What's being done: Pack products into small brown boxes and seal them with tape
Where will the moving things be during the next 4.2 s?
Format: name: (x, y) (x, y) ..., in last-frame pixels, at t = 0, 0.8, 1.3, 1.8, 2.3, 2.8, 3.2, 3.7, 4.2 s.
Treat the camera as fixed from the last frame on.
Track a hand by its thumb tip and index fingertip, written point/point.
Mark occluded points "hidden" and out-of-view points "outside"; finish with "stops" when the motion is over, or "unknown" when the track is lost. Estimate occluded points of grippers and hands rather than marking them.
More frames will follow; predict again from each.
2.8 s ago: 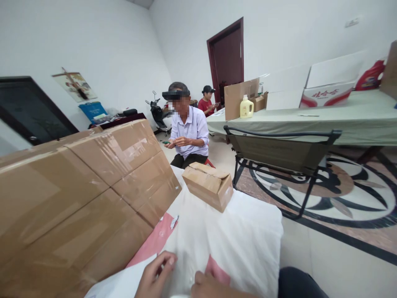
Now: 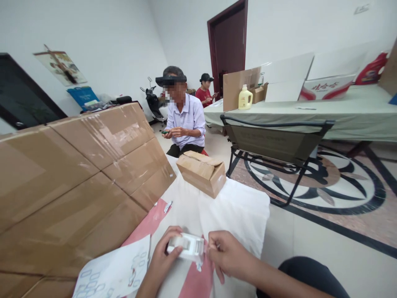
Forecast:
left hand: (181, 244)/(180, 239) (180, 233)/(178, 239) (173, 239)/(175, 245) (174, 245)/(178, 245) (179, 240)/(178, 239) stops
right hand: (207, 256)/(212, 254) (210, 246)/(205, 237) (205, 251)/(202, 245) (207, 251)/(203, 244) (205, 251)/(202, 243) (203, 251)/(201, 242) (202, 249)/(201, 240) stops

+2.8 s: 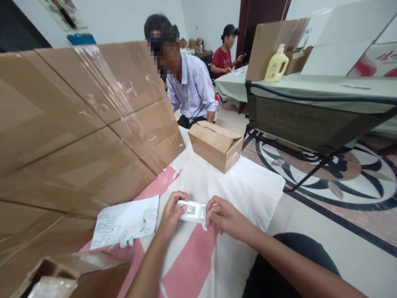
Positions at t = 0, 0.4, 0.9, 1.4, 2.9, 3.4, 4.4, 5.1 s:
white tape dispenser: (192, 211) (191, 211) (192, 212) (191, 211) (194, 209) (195, 204) (198, 208) (201, 214)
left hand: (186, 203)/(185, 200) (185, 203)/(184, 198) (186, 204)/(185, 199) (187, 204)/(186, 199) (203, 207)/(207, 204) (199, 209)/(203, 199) (199, 209)/(200, 197) (199, 213)/(202, 197)

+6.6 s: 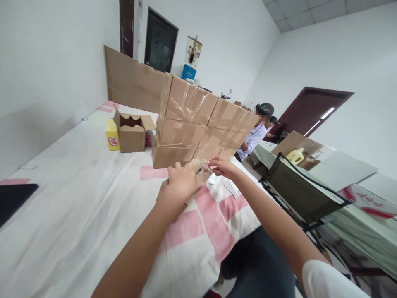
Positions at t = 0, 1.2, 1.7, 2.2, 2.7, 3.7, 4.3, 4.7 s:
small brown box with taped flaps: (185, 186) (195, 198) (195, 198) (194, 198) (196, 199) (195, 199) (217, 196) (217, 196)
white sticker sheet: (210, 174) (210, 174) (210, 174) (210, 174) (210, 174) (208, 172) (228, 185) (230, 192)
left hand: (203, 181)/(193, 179) (207, 188)/(199, 185) (207, 190)/(198, 185) (207, 190)/(199, 184) (207, 191)/(199, 185) (189, 205)/(196, 185) (244, 195)/(240, 187) (239, 203)/(238, 197)
right hand: (207, 165)/(210, 160) (192, 173)/(196, 170) (193, 176)/(194, 171) (193, 175)/(192, 172) unknown

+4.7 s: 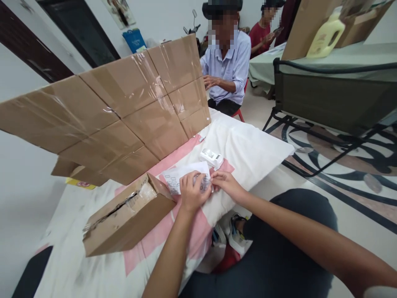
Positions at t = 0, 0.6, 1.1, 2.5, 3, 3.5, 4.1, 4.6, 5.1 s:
white sticker sheet: (186, 178) (189, 177) (193, 175) (180, 164) stops
small white label: hidden hidden hidden hidden hidden hidden (197, 179) (198, 167) (187, 177)
left hand: (208, 182)/(204, 175) (205, 179)/(205, 177) (194, 176)/(195, 176) (188, 175)/(188, 171) (186, 175)/(186, 171) (185, 175)/(183, 171) (200, 178)/(194, 176) (195, 179)/(192, 176) (190, 182)/(189, 181)
right hand: (209, 180)/(211, 180) (208, 178)/(210, 178) (212, 171)/(215, 171) (196, 171)/(194, 166) (179, 158)/(180, 155) unknown

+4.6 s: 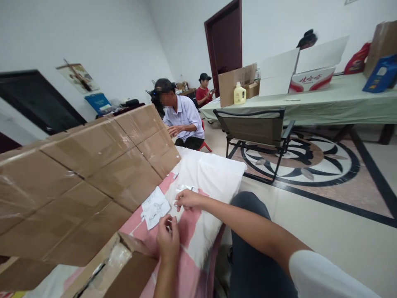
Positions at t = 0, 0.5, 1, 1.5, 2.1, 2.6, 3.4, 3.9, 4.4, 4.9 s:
small brown box with taped flaps: (115, 270) (115, 270) (115, 270) (115, 270) (115, 270) (115, 270) outside outside outside (200, 150)
small white label: (174, 205) (164, 220) (164, 222) (161, 210) hidden hidden (158, 241) (143, 264) hidden hidden
left hand: (173, 218)/(170, 217) (168, 225)/(168, 224) (165, 226)/(166, 224) (165, 226)/(168, 223) (169, 226)/(173, 223) (165, 227)/(171, 223) (101, 271)/(88, 264) (107, 282)/(103, 263) (106, 289)/(103, 270) (131, 287)/(128, 284)
right hand: (174, 206)/(176, 206) (167, 224)/(167, 220) (167, 225)/(167, 222) (162, 210)/(159, 211) (149, 208)/(152, 204) (162, 228)/(159, 228) (157, 242)/(159, 241) (138, 273)/(149, 259) outside/(136, 241) (203, 168)/(221, 149)

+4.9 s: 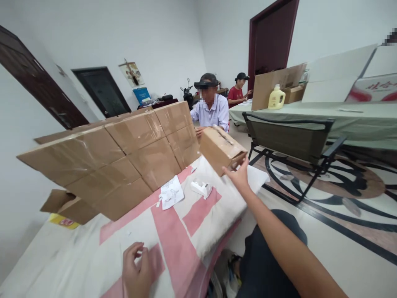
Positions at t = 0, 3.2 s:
small brown box with taped flaps: (222, 151) (208, 156)
small open brown box: (70, 206) (129, 277)
yellow snack box: (64, 221) (19, 244)
left hand: (145, 250)/(143, 247) outside
right hand: (221, 168)/(243, 153) (155, 276)/(159, 252)

